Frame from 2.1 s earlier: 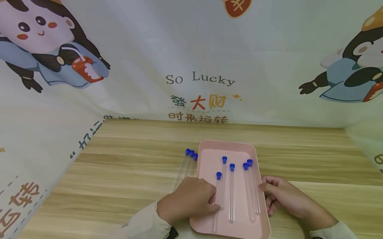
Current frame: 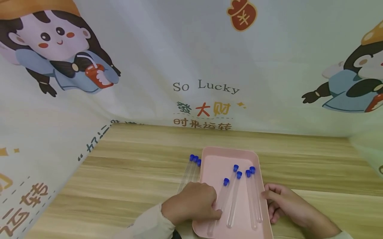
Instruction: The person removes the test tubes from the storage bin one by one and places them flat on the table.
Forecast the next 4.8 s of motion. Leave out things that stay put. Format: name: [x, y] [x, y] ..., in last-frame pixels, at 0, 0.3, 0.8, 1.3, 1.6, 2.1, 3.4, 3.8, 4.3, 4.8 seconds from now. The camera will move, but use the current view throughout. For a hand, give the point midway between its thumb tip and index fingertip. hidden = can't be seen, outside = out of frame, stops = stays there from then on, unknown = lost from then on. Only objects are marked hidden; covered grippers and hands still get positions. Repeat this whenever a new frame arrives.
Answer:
clear test tube with blue cap: [218, 208] [212, 208] [209, 209] [210, 209] [206, 204] [197, 181] [177, 174] [177, 176] stops
clear test tube with blue cap: [229, 191] [228, 192] [227, 193] [216, 183] stops
left hand: [207, 205] [206, 203] [205, 202] [206, 202] [203, 197] [190, 178] [171, 173] [170, 174] stops

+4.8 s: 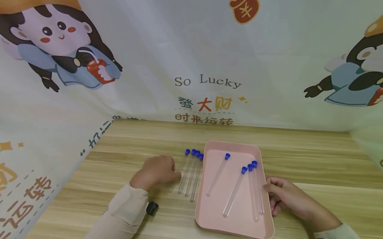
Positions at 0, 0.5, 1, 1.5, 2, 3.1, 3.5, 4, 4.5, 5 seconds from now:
clear test tube with blue cap: [218, 176] [218, 176] [218, 176] [218, 176] [223, 177] [221, 176] [221, 176] [222, 173] [216, 163] [201, 161]
left hand: [170, 171] [175, 161] [194, 164] [207, 173] [208, 178] [208, 180] [208, 179] [205, 176] [198, 169] [187, 166]

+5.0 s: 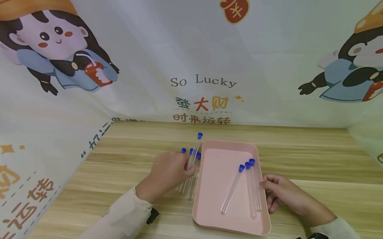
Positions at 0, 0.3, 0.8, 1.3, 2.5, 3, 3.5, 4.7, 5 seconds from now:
clear test tube with blue cap: [192, 159] [185, 160] [168, 162] [168, 166] stops
left hand: [184, 165] [177, 167] [162, 168] [161, 170] [162, 169] [180, 166] [202, 167] [218, 192] [217, 194]

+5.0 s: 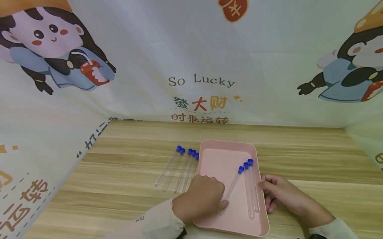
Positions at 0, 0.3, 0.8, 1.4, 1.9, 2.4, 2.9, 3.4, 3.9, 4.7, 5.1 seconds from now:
clear test tube with blue cap: [230, 191] [229, 191] [228, 191] [224, 187] [213, 170] [190, 161] [169, 159] [158, 163] [157, 170] stops
left hand: [215, 195] [214, 195] [212, 195] [208, 190] [199, 180] [180, 172] [161, 167] [150, 169] [148, 174] stops

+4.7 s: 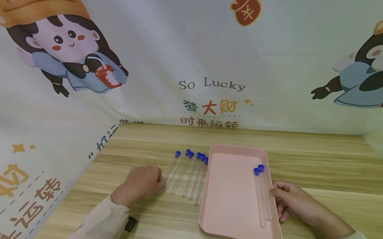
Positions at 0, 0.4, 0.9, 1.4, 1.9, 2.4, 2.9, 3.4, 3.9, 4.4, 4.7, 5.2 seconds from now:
left hand: [157, 178] [157, 178] [157, 178] [169, 170] [202, 171] [227, 176] [236, 182] [241, 188] [245, 192] stops

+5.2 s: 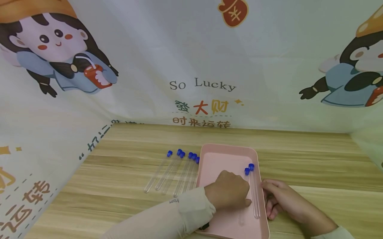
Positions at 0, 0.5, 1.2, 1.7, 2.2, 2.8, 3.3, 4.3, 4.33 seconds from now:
clear test tube with blue cap: [245, 198] [241, 196] [237, 192] [241, 189] [237, 186] [215, 179] [193, 178] [177, 179] [177, 179]
left hand: [236, 194] [232, 194] [227, 188] [230, 186] [224, 185] [204, 180] [184, 179] [170, 177] [170, 177]

